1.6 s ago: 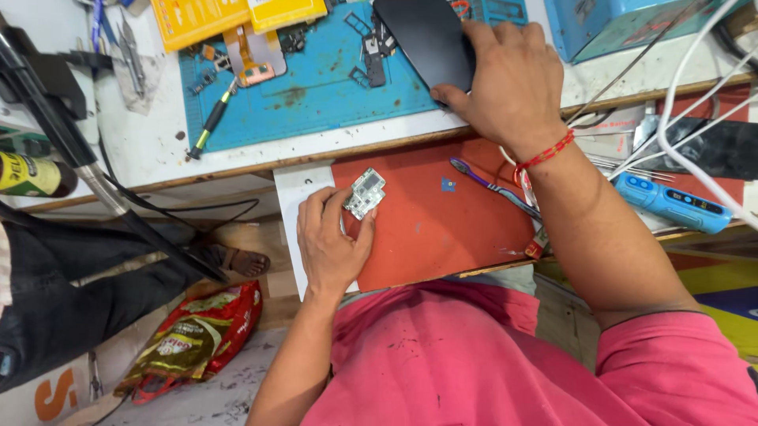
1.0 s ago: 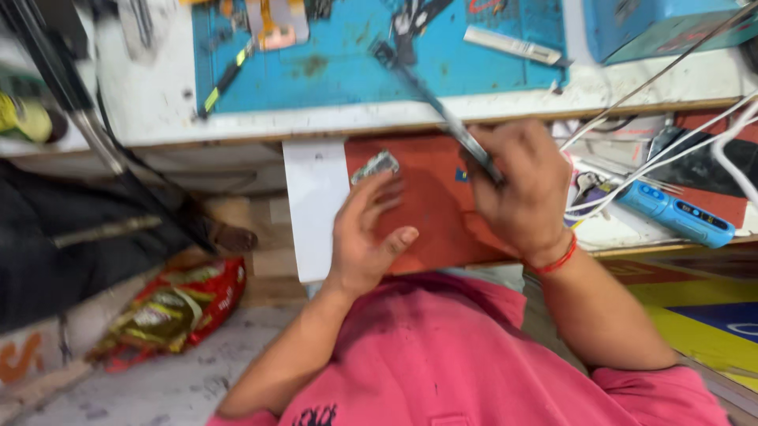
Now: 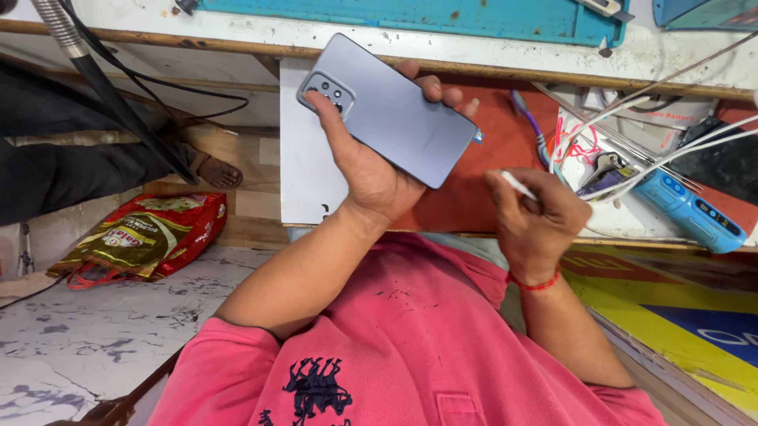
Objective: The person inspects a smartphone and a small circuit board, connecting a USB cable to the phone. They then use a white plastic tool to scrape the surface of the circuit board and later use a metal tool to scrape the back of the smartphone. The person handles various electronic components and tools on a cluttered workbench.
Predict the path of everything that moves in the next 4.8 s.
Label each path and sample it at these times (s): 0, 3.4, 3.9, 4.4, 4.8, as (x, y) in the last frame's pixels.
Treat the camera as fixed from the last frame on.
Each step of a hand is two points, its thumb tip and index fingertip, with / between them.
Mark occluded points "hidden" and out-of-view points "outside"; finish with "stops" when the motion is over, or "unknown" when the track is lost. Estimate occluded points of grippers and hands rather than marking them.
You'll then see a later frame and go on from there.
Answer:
small green circuit board: hidden (427, 106) (412, 131) (408, 124) (414, 120)
white USB cable: (563, 204) (574, 188) (552, 194) (552, 179) (556, 166)
left hand: (305, 97)/(413, 73) (436, 159)/(417, 132) (418, 149)/(409, 118) (413, 144)/(405, 121) (424, 141)/(413, 111)
right hand: (491, 172)/(507, 174) (732, 65)/outside (534, 189)/(549, 178) (548, 180)/(558, 162) (559, 171)/(566, 159)

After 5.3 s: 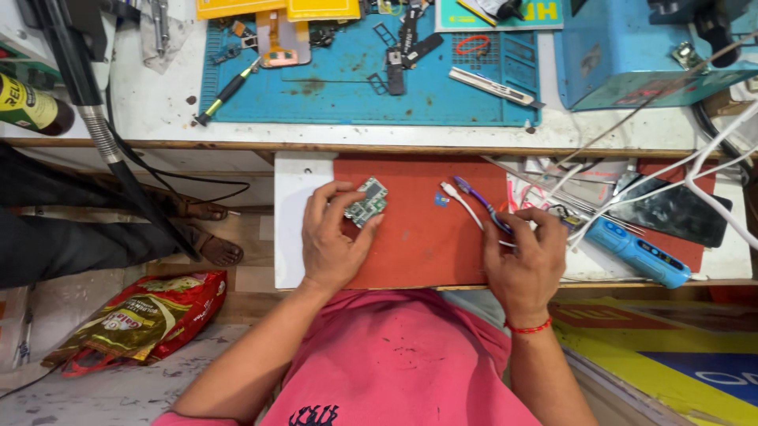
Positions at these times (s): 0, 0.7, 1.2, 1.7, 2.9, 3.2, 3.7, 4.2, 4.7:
small green circuit board: (366, 201) (371, 200) (348, 175) (321, 67) (342, 70) (340, 69) (316, 78) stops
black and green screwdriver: (229, 91) (229, 91) (229, 91) (229, 91) (229, 91) (229, 91) (229, 90) (321, 147) (494, 237)
left hand: (378, 219)/(361, 198) (381, 220)/(369, 197) (355, 194)/(331, 177) (338, 89)/(324, 86) (345, 99)/(345, 82) (351, 106)/(345, 87) (254, 106)/(235, 95) (327, 159)/(320, 145) (464, 259)/(461, 230)
right hand: (489, 225)/(503, 216) (506, 226)/(518, 228) (509, 224)/(525, 225) (507, 220)/(520, 220) (589, 266)/(588, 259) (583, 273)/(583, 265) (541, 248)/(537, 242) (530, 242)/(537, 236) (498, 244)/(515, 201)

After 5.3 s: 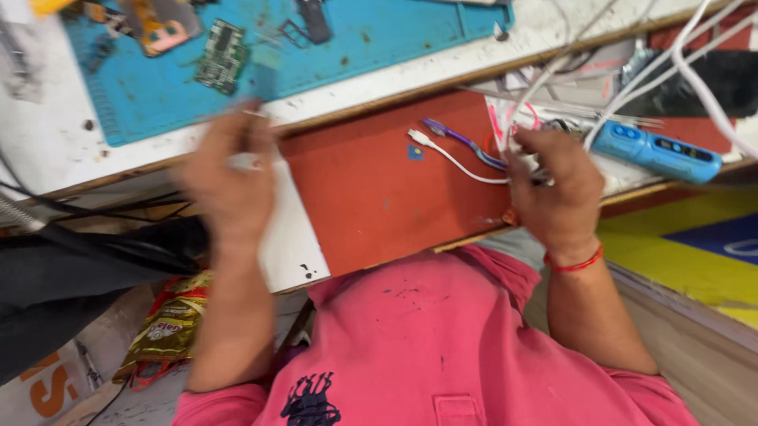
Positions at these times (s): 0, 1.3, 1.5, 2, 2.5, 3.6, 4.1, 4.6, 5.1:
black and green screwdriver: (255, 101) (149, 48) stops
white metal utility knife: hidden outside outside (435, 12) (428, 0) (424, 3) stops
left hand: (265, 127)/(256, 112) (402, 88)/(390, 39) outside outside (425, 38)/(410, 38) (422, 48)/(402, 58) (420, 50)/(401, 59) (421, 52)/(396, 68) (411, 49)/(402, 47)
right hand: (512, 153)/(523, 131) outside outside outside outside outside outside outside (371, 0)/outside

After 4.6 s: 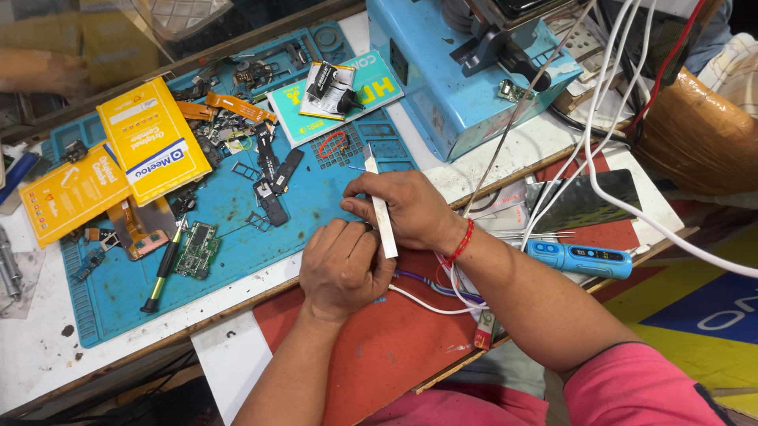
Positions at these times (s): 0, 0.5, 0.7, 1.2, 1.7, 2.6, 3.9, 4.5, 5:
white metal utility knife: (381, 207) (384, 208) (383, 210) (385, 209) (382, 209) (379, 208) (377, 212) (369, 217) (369, 218)
right hand: (345, 209)/(351, 199) (345, 213)/(351, 200) (344, 216)/(349, 201) (347, 214)/(352, 200) (348, 217)/(353, 200) (344, 218)/(351, 200) (346, 221)/(349, 204) (342, 229)/(344, 212) (342, 229)/(344, 214)

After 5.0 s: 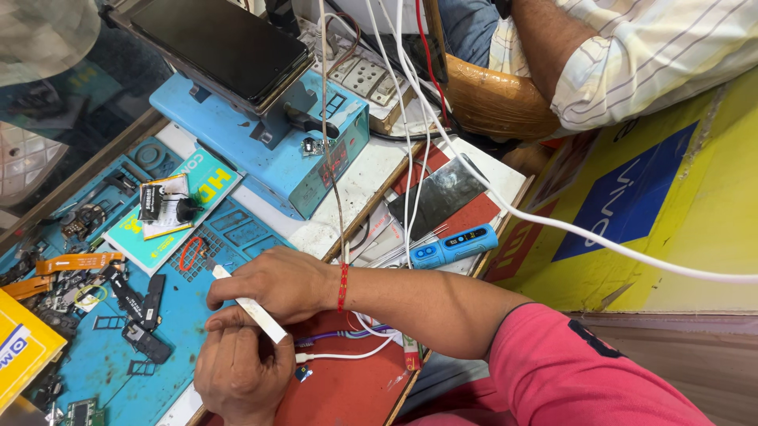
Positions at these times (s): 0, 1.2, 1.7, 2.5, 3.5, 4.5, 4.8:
white metal utility knife: (250, 304) (251, 300) (257, 304) (254, 261) (256, 263) (260, 297) (260, 297)
left hand: (269, 317)/(261, 337) (274, 312)/(261, 325) (263, 331)/(250, 341) (269, 337)/(256, 348) (278, 323)/(269, 332) stops
right hand: (220, 331)/(224, 310) (220, 323)/(218, 302) (212, 321)/(212, 306) (216, 286)/(205, 232) (218, 305)/(204, 243) (223, 321)/(224, 298) (223, 321)/(224, 299)

